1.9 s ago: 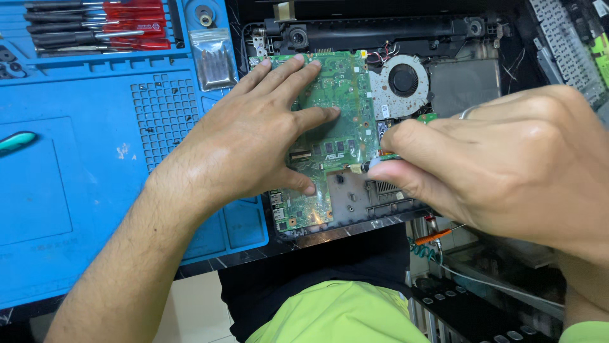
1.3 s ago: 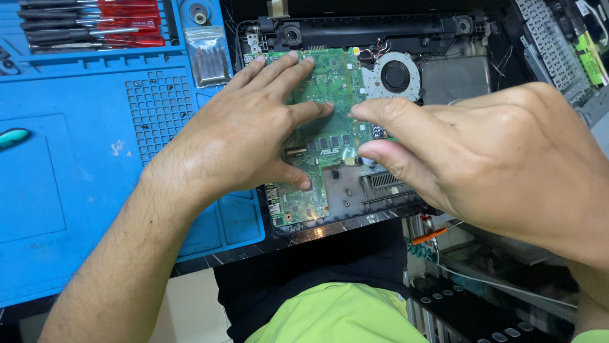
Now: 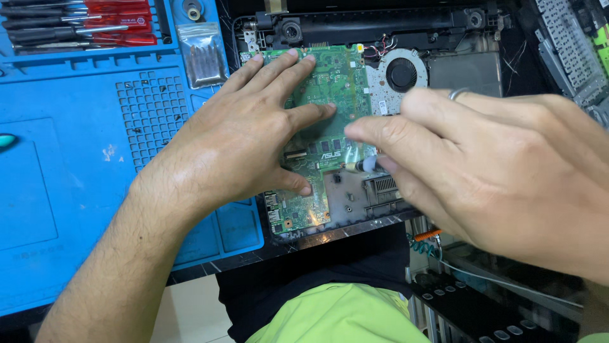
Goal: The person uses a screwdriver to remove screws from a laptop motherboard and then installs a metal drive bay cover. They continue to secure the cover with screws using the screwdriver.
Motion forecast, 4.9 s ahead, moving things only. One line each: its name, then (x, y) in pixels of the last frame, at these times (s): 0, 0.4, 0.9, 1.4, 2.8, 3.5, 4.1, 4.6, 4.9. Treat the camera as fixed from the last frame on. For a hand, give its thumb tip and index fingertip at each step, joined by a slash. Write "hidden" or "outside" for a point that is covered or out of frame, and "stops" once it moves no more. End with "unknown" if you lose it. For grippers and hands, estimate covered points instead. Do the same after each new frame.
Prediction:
black and grey precision screwdriver: (373, 164) (372, 167) (370, 171) (374, 168) hidden (389, 159) (442, 148) (482, 140) (480, 91)
right hand: (395, 148)/(365, 126) (371, 159)/(369, 107) (370, 158)/(363, 115) (390, 157)/(368, 125) (378, 158)/(372, 124) (390, 165)/(370, 115) (378, 162)/(377, 120) (428, 141)/(459, 96) (513, 75)/(511, 61)

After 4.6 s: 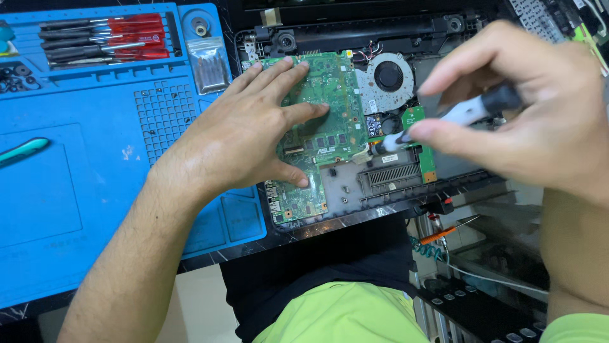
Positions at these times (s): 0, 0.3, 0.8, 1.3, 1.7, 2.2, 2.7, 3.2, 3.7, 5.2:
black and grey precision screwdriver: (442, 121) (451, 86) (452, 84) (431, 69) (228, 95) (1, 213) (53, 225) hidden hidden hidden
silver metal drive bay cover: hidden hidden outside outside outside outside outside outside outside (527, 61)
left hand: (304, 195)/(327, 109) (305, 194)/(323, 108) (364, 145)/(364, 83) (351, 100)/(350, 83) (206, 140)/(199, 124) outside (374, 100)/(373, 67) (377, 99)/(372, 66) (360, 97)/(357, 68) (385, 111)/(377, 81)
right hand: (408, 132)/(433, 91) (484, 72)/(483, 60) (430, 101)/(452, 88) (393, 84)/(400, 61) (431, 36)/(424, 37) outside (450, 26)/(446, 43) (504, 58)/(501, 53) outside (510, 130)/(524, 56)

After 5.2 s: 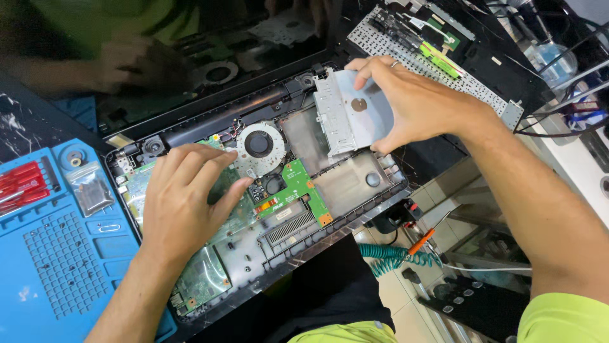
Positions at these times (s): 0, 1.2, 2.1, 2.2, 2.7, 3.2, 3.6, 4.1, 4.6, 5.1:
silver metal drive bay cover: (354, 109) (350, 112) (351, 113) (352, 113) (353, 113) (352, 110) (354, 113) (343, 115) stops
right hand: (385, 156)/(366, 97) (378, 108)/(388, 78) (378, 95)/(379, 97) (379, 95)/(381, 97) (373, 103)/(377, 94) (375, 97)/(368, 73) (377, 93)/(375, 87) (365, 93)/(363, 89) (353, 123)/(355, 61) (353, 128)/(364, 85)

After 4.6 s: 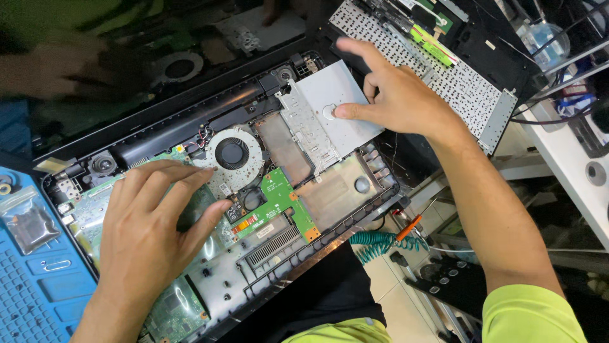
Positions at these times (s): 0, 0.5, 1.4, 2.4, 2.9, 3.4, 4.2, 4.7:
silver metal drive bay cover: (329, 114) (330, 115) (332, 117) (327, 111) (326, 112) (319, 115) (312, 121) (305, 127)
right hand: (340, 122)/(339, 50) (339, 128)/(350, 77) (334, 126)/(352, 78) (295, 135)/(313, 93) (295, 135)/(312, 92) (289, 139)/(311, 95) (279, 144)/(302, 101) (268, 148)/(294, 111)

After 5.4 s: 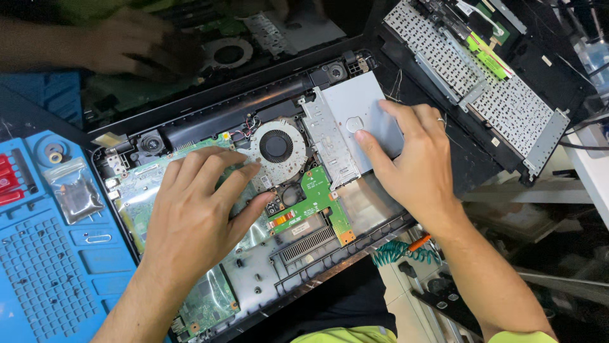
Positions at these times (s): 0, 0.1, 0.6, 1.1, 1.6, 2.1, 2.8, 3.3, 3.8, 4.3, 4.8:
left hand: (274, 200)/(254, 175) (274, 200)/(256, 174) (272, 198)/(258, 173) (309, 217)/(307, 162) (321, 218)/(308, 163) (323, 211)/(307, 162) (318, 214)/(309, 164) (316, 216)/(308, 166) (315, 235)/(305, 173) (315, 211)/(294, 183) (304, 169)/(281, 153)
right hand: (364, 141)/(384, 110) (363, 141)/(382, 110) (374, 141)/(383, 114) (380, 139)/(385, 115) (375, 141)/(383, 118) (395, 132)/(393, 110) (404, 127)/(403, 107) (411, 129)/(403, 114) (388, 145)/(382, 133) outside outside

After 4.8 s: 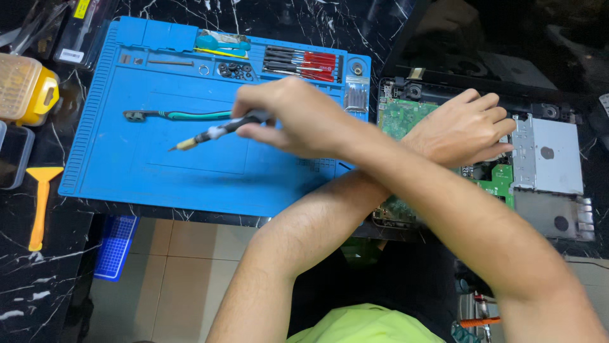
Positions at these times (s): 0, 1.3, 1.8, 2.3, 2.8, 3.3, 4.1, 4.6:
black and grey precision screwdriver: (221, 131) (476, 74) (605, 91) (581, 107) (582, 114) (588, 123) (603, 136) (579, 144)
left hand: (518, 153)/(506, 136) (498, 148)/(485, 150) (511, 134)/(513, 109) (516, 133)/(510, 119) (515, 128)/(516, 121) (500, 136)/(500, 131) (517, 198)/(512, 158) (519, 200)/(514, 155)
right hand: (243, 139)/(242, 126) (502, 65)/(494, 64) outside outside/(602, 100) outside/(603, 105) (588, 126)/(585, 116) (586, 145)/outside (565, 152)/outside

